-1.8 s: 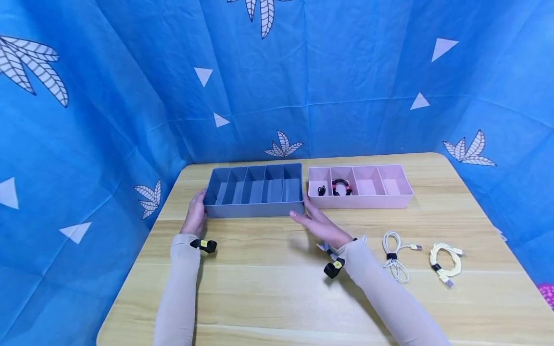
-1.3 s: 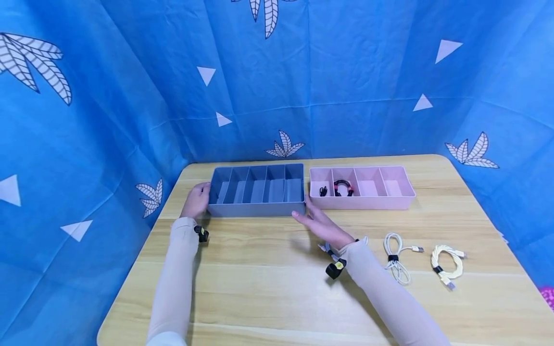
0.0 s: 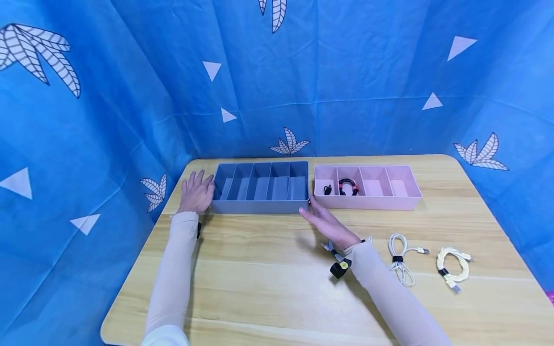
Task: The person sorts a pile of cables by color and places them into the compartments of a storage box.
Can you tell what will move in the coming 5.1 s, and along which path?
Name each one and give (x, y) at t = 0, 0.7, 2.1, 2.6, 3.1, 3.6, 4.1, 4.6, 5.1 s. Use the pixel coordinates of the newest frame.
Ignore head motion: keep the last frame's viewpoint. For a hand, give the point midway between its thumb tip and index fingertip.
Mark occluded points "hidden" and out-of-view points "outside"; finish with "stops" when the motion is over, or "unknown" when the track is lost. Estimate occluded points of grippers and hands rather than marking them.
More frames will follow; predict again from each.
left hand: (207, 178) (212, 181) (217, 188) stops

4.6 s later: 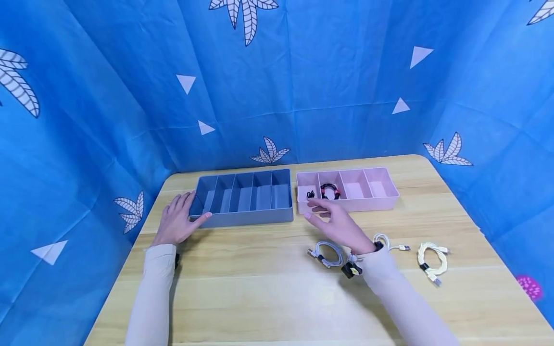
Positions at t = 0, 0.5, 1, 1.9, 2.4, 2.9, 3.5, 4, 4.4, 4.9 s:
right hand: (303, 208) (334, 209) (366, 210) (417, 221) (428, 232) (435, 244) (436, 254) (435, 257) (438, 256) (435, 261)

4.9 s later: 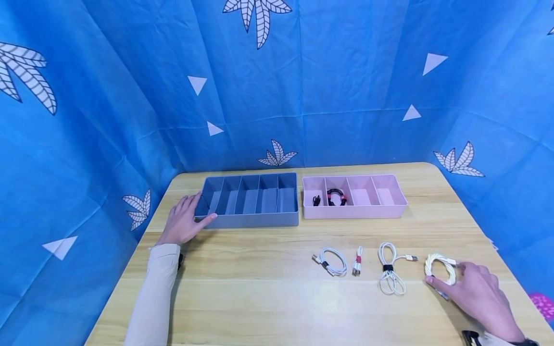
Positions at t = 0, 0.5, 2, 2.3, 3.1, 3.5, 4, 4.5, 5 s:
coiled pale yellow cable: (441, 270) (442, 269) (443, 268) (443, 267) (441, 263) (439, 261) (435, 259) (433, 256) (430, 253)
right hand: (443, 272) (441, 276) (441, 274) (439, 274) (439, 266) (436, 267) (436, 261) (433, 261) (431, 256)

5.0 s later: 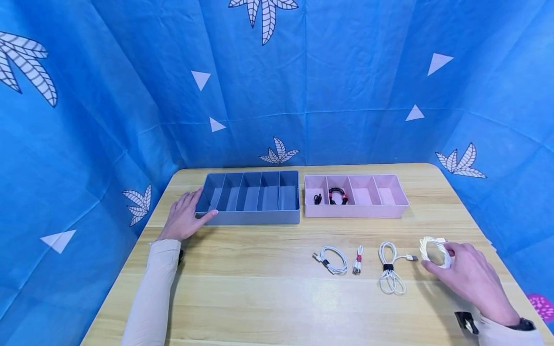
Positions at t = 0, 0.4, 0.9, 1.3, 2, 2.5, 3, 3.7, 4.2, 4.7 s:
coiled pale yellow cable: (435, 254) (431, 250) (423, 245) (418, 241) (406, 233) (396, 228) (389, 224) (380, 217) (372, 213) (367, 208)
right hand: (433, 256) (427, 252) (419, 247) (413, 243) (403, 236) (395, 231) (387, 229) (377, 224) (370, 219) (365, 216)

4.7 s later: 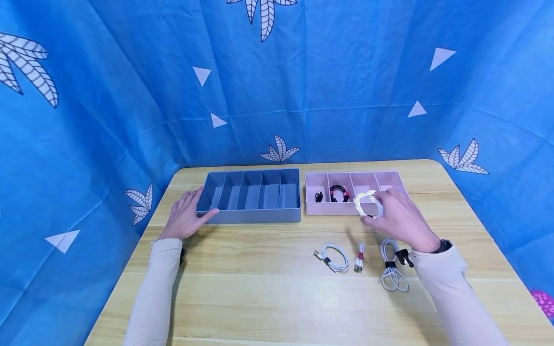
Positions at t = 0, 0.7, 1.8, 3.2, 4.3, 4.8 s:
coiled pale yellow cable: (368, 206) (359, 199) (345, 192) (326, 184) (310, 181) (306, 180)
right hand: (366, 214) (358, 209) (343, 198) (324, 191) (308, 187) (304, 184)

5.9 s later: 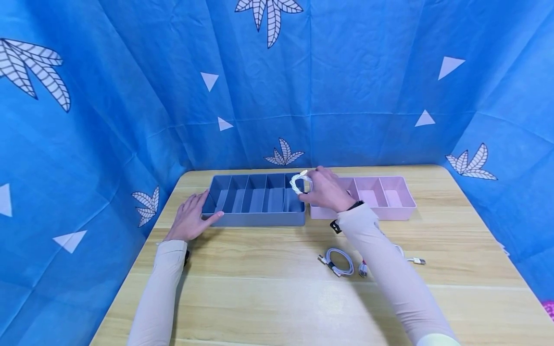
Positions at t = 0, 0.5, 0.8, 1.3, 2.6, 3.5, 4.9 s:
coiled pale yellow cable: (301, 184) (296, 184) (292, 184) (289, 184) (287, 186) (291, 199) (292, 200)
right hand: (300, 188) (295, 188) (290, 187) (287, 188) (285, 189) (287, 187) (306, 188)

